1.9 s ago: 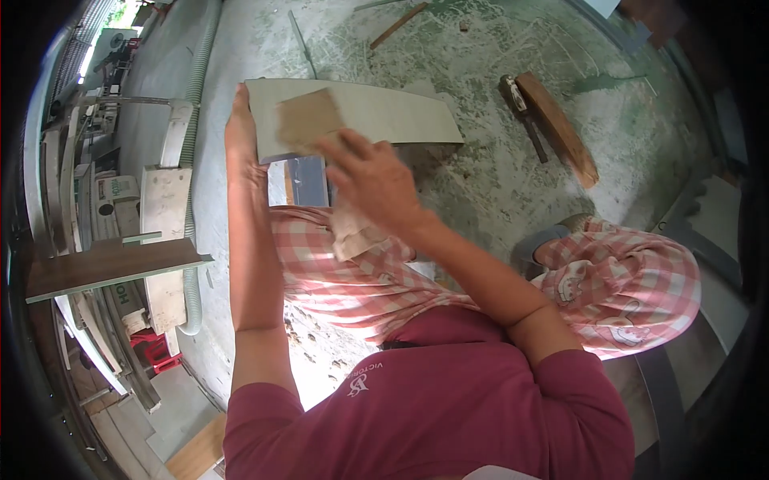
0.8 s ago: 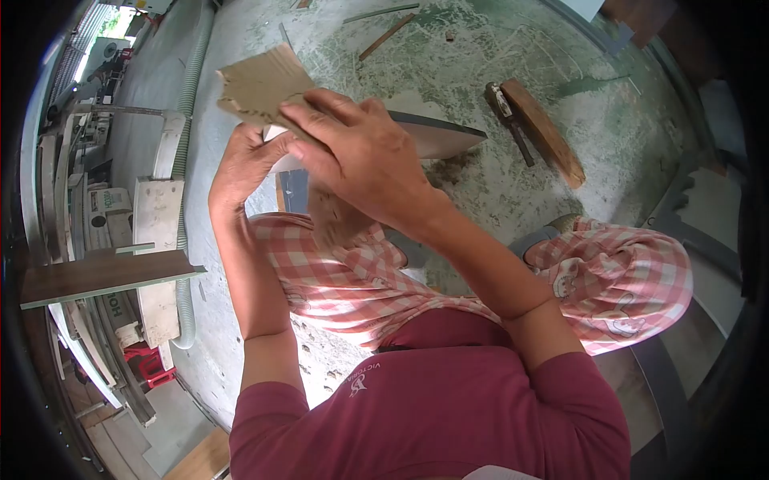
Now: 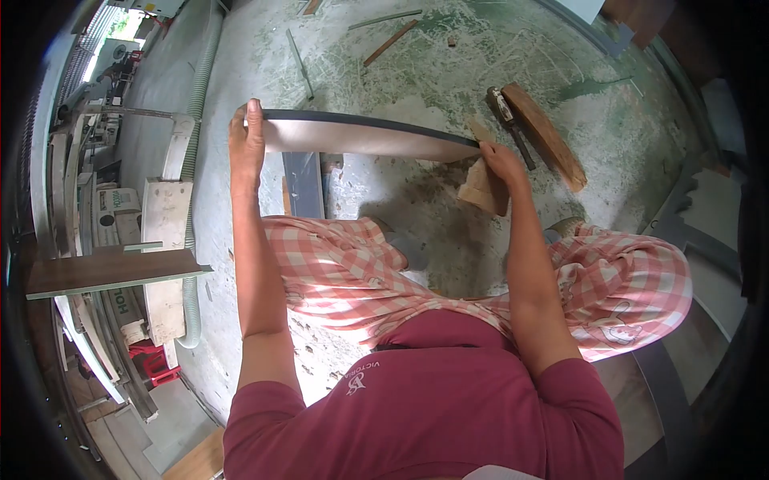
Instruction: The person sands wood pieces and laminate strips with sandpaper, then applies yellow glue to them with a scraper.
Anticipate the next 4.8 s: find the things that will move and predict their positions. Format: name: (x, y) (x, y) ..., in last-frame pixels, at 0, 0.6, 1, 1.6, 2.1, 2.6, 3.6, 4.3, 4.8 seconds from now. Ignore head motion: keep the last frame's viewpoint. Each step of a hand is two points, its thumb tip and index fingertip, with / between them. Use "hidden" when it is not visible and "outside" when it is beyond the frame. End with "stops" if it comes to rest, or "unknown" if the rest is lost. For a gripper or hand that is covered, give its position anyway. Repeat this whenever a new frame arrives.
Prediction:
curved pale wood panel with yellow glue stain: (367, 136) (388, 149) (349, 138) (389, 146) (358, 139) (351, 126) (258, 136) (301, 203) (324, 157)
brown sandpaper sheet: (484, 174) (298, 169) (438, 202) (296, 133) (457, 214) (365, 116) (452, 173) (470, 216) (466, 204)
left hand: (255, 100)/(254, 104) (238, 125)/(228, 87) (246, 106)/(243, 80) (242, 107)/(252, 81) (252, 107)/(256, 92) (273, 112)/(282, 103) (168, 220)/(173, 201) (297, 289)/(297, 274) (304, 250)/(321, 243)
right hand: (484, 142)/(485, 143) (296, 154)/(298, 131) (438, 172)/(441, 173) (307, 141)/(305, 122) (454, 187)/(458, 191) (358, 71)/(352, 76) (453, 157)/(457, 153) (452, 185)/(457, 185) (458, 183)/(462, 187)

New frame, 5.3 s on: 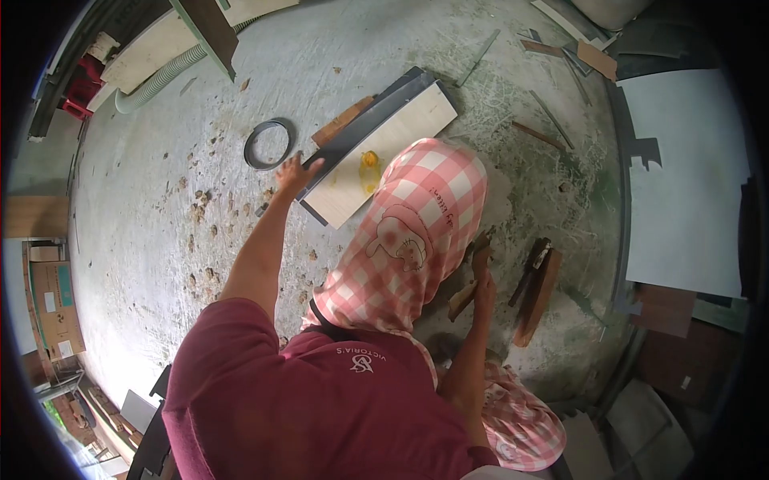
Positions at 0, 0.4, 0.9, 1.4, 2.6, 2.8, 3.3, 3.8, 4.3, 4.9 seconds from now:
curved pale wood panel with yellow glue stain: (379, 149) (379, 149) (379, 149) (379, 149) (379, 149) (379, 149) (379, 149) (379, 149) (379, 149) (404, 164)
brown sandpaper sheet: (472, 276) (466, 276) (471, 285) (553, 321) (552, 333) (560, 330) (598, 396) hidden hidden hidden
left hand: (319, 160)/(295, 149) (359, 156)/(333, 136) (376, 147)/(364, 135) (419, 158)/(412, 139) (414, 166)/(415, 146) (408, 164)/(409, 144) (383, 191)/(359, 158) (386, 197)/(364, 166) (389, 195)/(367, 167) (385, 182)/(370, 172)
right hand: (488, 269)/(482, 269) (481, 267)/(477, 268) (486, 267)/(484, 266) (564, 310)/(569, 313) (557, 328)/(566, 331) (568, 324)/(577, 326) (610, 376)/(611, 374) (583, 362)/(585, 357) (563, 365)/(567, 360) (548, 347)/(553, 343)

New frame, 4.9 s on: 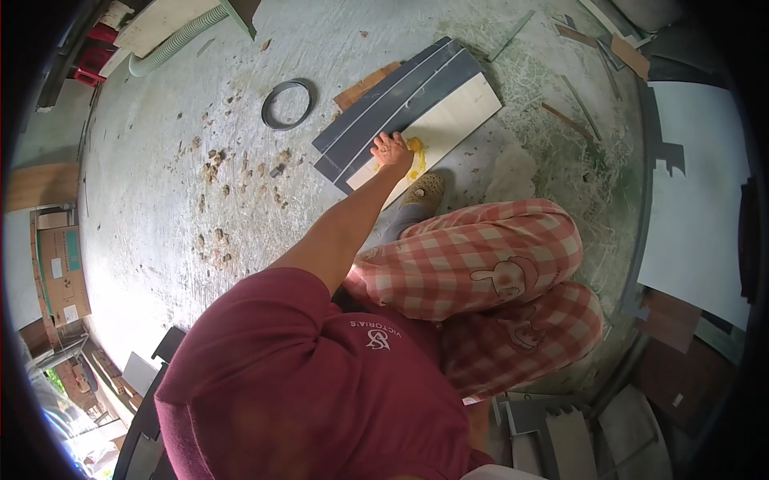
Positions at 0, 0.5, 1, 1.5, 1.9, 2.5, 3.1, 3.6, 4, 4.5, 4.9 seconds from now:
curved pale wood panel with yellow glue stain: (430, 133) (442, 142) (483, 131) (542, 208) (531, 192) (523, 181) stops
metal scraper with dark handle: (548, 255) (548, 255) (548, 255) (553, 252) (554, 246) (615, 270) (617, 238) (509, 253) (488, 233) (484, 222) (481, 222)
left hand: (411, 149)/(396, 138) (427, 152)/(405, 137) (441, 148)/(432, 134) (542, 199)/(534, 192) (531, 173)/(518, 167) (576, 152)/(562, 148) (617, 254)/(599, 293) (480, 278)/(480, 259) (480, 192)/(489, 164) (475, 183)/(484, 167) (474, 182)/(484, 167)
right hand: (556, 337)/(561, 334) (537, 339)/(543, 339) (535, 345)/(545, 347) (554, 253)/(564, 256) (554, 251)/(561, 255) (609, 271)/(618, 269) (611, 255)/(622, 225) (508, 250)/(504, 249) (489, 244)/(500, 234) (484, 229)/(493, 220) (480, 227)/(491, 218)

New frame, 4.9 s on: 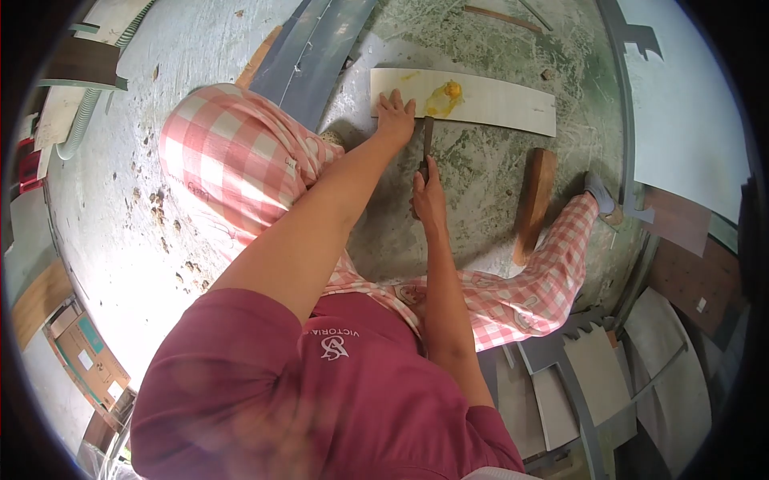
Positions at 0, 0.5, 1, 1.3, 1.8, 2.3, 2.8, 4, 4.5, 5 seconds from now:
curved pale wood panel with yellow glue stain: (465, 100) (467, 100) (480, 104) (491, 115) (508, 122) (508, 122) (508, 122) (471, 137) (471, 123) (471, 123)
metal scraper with dark handle: (425, 163) (441, 175) (454, 198) (445, 198) (441, 192) (448, 191) (446, 194) (482, 195) (443, 210) (440, 209)
left hand: (403, 120)/(411, 99) (407, 119)/(407, 85) (408, 142)/(399, 96) (423, 189)/(416, 149) (424, 189)/(444, 166) (425, 187)/(444, 167) (424, 183)/(445, 163) (424, 217)/(427, 183) (408, 217)/(425, 201) (409, 219)/(425, 197)
right hand: (419, 174)/(431, 158) (435, 188)/(445, 170) (446, 210)/(458, 196) (439, 209)/(450, 196) (436, 201)/(450, 189) (440, 202)/(452, 189) (445, 201)/(456, 188) (468, 222)/(481, 210) (438, 234)/(451, 216) (436, 231)/(447, 216)

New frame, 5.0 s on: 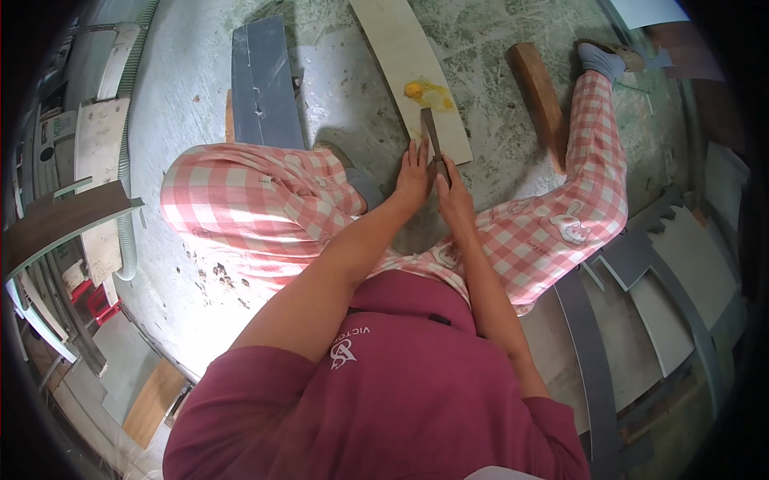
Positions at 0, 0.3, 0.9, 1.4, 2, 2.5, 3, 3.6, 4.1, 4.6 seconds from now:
metal scraper with dark handle: (437, 155) (432, 150) (433, 161) (434, 163) (428, 141) (428, 135) (456, 144) (450, 144) (459, 167) (444, 170)
left hand: (426, 180)/(430, 153) (424, 180)/(428, 152) (423, 179)/(428, 151) (424, 177)/(428, 153) (421, 174)/(424, 146) (420, 169)/(424, 142) (414, 114)/(410, 93) (413, 87)/(407, 71) (426, 98)/(428, 93) (414, 105)/(406, 68)
right hand: (442, 177)/(448, 157) (435, 173)/(444, 153) (436, 179)/(444, 160) (436, 175)/(445, 155) (430, 159)/(440, 140) (430, 151)/(439, 132) (457, 164)/(467, 155) (449, 160)/(461, 150) (450, 181)/(466, 169) (441, 186)/(454, 175)

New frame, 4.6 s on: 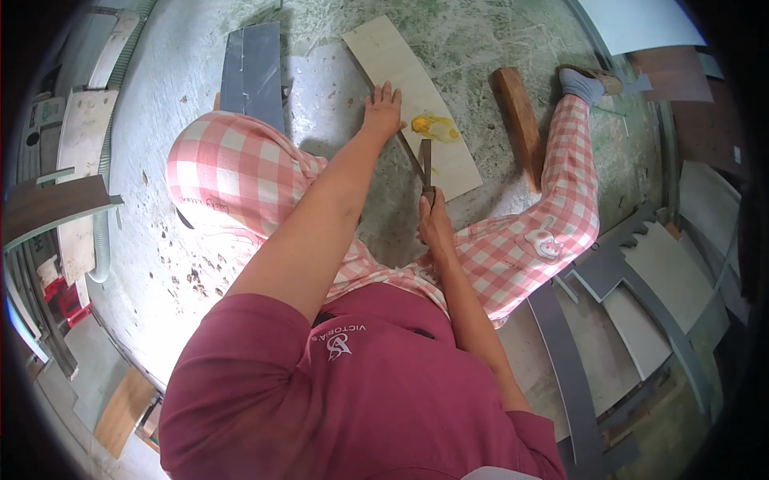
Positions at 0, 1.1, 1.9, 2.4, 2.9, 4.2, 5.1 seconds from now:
metal scraper with dark handle: (427, 186) (427, 188) (415, 179) (417, 175) (421, 169) (446, 189) (446, 190)
left hand: (402, 124)/(397, 88) (396, 114)/(386, 84) (408, 112)/(404, 77) (410, 109)/(406, 74) (413, 112)/(408, 77) (453, 121)/(454, 118) (474, 118)/(471, 115)
right hand: (423, 201)/(435, 191) (424, 205)/(431, 197) (404, 196)/(403, 200) (407, 190)/(402, 196) (417, 177)/(408, 184) (435, 197)/(428, 205) (432, 198)/(427, 207)

